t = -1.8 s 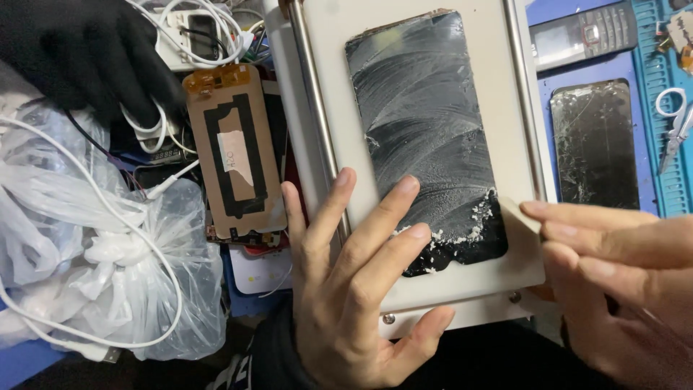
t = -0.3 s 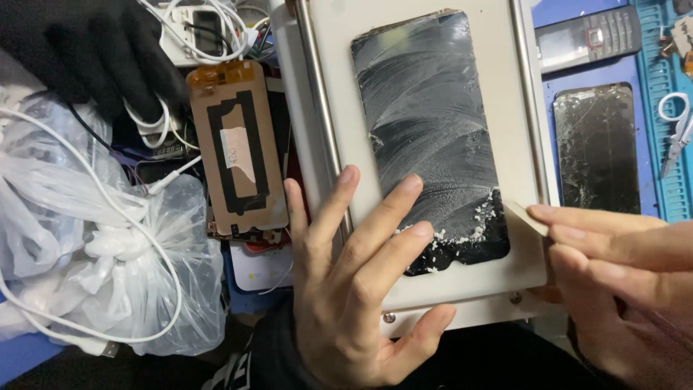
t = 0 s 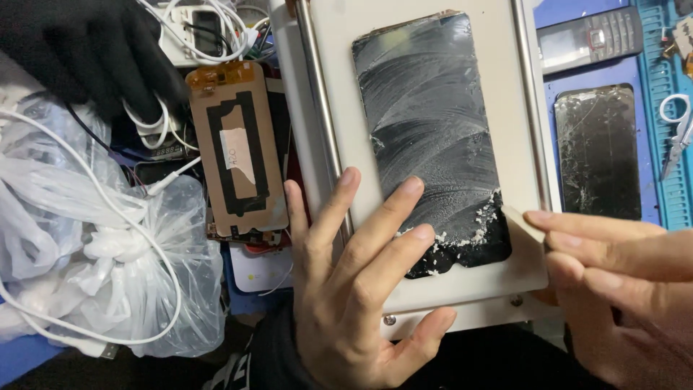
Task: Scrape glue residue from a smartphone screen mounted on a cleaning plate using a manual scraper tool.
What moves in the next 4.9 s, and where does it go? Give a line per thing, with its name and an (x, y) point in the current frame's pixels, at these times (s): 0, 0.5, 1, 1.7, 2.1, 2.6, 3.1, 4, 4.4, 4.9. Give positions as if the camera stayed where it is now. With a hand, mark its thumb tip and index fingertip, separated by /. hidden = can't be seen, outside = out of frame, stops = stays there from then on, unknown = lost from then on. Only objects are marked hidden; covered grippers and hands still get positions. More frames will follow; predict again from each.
thin metal scraper tool: (530, 227) (520, 208) (514, 208) (529, 229) (509, 198) (514, 208) (527, 229) (503, 214) (510, 214) (501, 202)
right hand: (563, 236)/(552, 229) (550, 233)/(537, 235) (550, 231)/(543, 224) (556, 246)/(544, 216) (542, 221)/(540, 237) (560, 235)/(557, 207) (563, 252)/(552, 222) (551, 233)/(541, 242) (532, 240)/(538, 253) (531, 235)/(552, 246)

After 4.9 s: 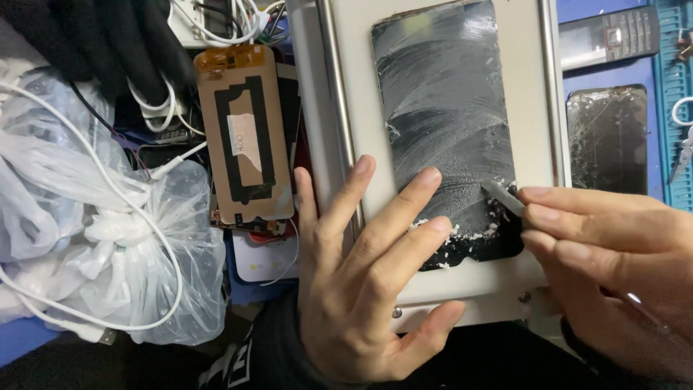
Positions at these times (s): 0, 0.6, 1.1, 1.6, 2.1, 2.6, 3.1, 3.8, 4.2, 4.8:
thin metal scraper tool: (511, 203) (516, 215) (502, 213) (521, 222) (537, 233) (533, 224) (520, 223) (512, 220) (521, 224) (529, 238)
right hand: (540, 236)/(562, 249) (545, 258)/(559, 257) (544, 243)/(574, 244) (568, 254)/(568, 238) (556, 262)/(588, 255) (572, 261)/(566, 233) (540, 267)/(542, 242) (578, 258)/(565, 229) (547, 276)/(542, 255) (556, 257)/(564, 249)

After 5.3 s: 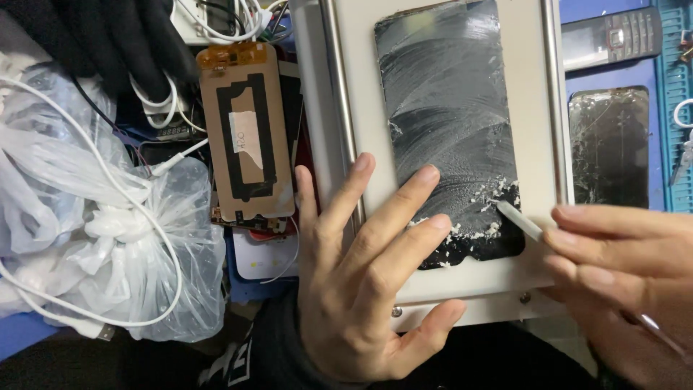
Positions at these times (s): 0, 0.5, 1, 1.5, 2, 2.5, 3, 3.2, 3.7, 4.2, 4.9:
thin metal scraper tool: (526, 224) (510, 210) (502, 203) (510, 202) (512, 219) (530, 230) (526, 224) (507, 204) (505, 202) (512, 197) (528, 226)
right hand: (547, 259)/(560, 259) (535, 244)/(542, 247) (521, 239)/(556, 243) (535, 263)/(533, 249) (539, 268)/(550, 273) (547, 260)/(571, 269) (550, 262)/(545, 247) (525, 250)/(549, 252) (535, 254)/(530, 239) (542, 262)/(540, 236) (542, 264)/(549, 254)

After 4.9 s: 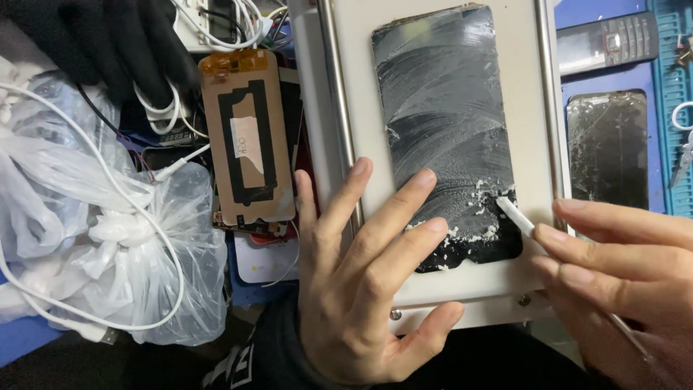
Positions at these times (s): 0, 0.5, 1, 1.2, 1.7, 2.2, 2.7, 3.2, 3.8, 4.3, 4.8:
thin metal scraper tool: (523, 223) (528, 227) (521, 214) (503, 198) (515, 203) (513, 204) (521, 205) (525, 214) (513, 194) (520, 196) (521, 198)
right hand: (538, 261)/(543, 250) (543, 266)/(543, 252) (541, 254)/(545, 239) (520, 240)/(546, 235) (536, 255)/(542, 249) (540, 265)/(530, 251) (538, 260)/(544, 252) (541, 253)/(552, 249) (539, 248)/(552, 238) (545, 243)/(553, 241) (547, 253)/(545, 236)

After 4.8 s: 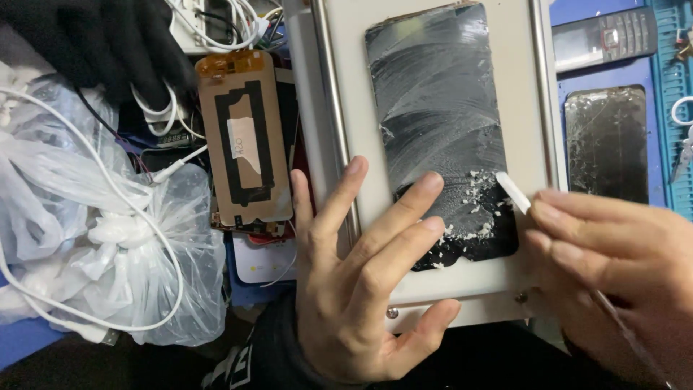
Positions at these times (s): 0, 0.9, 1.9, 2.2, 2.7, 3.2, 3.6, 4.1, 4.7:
thin metal scraper tool: (520, 199) hidden (531, 232) (515, 220) (574, 231) (529, 219) (534, 217) (518, 217) (547, 214)

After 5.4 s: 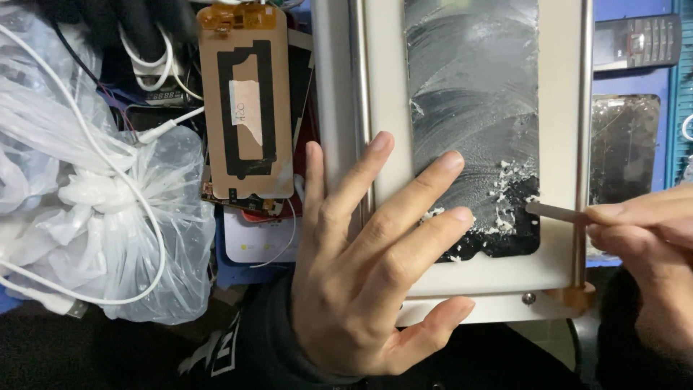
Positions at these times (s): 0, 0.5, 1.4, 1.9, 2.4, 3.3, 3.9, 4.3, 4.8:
thin metal scraper tool: (566, 216) (547, 218) (559, 216) (556, 222) (540, 222) (556, 219) (517, 211) (534, 214) (536, 211)
right hand: (593, 218)/(596, 226) (596, 223)/(608, 235) (594, 227)/(618, 236) (594, 229)/(599, 232) (590, 231)/(597, 232) (581, 229)/(590, 225) (576, 228)/(603, 213) (580, 231)/(584, 224) (593, 230)/(590, 214)

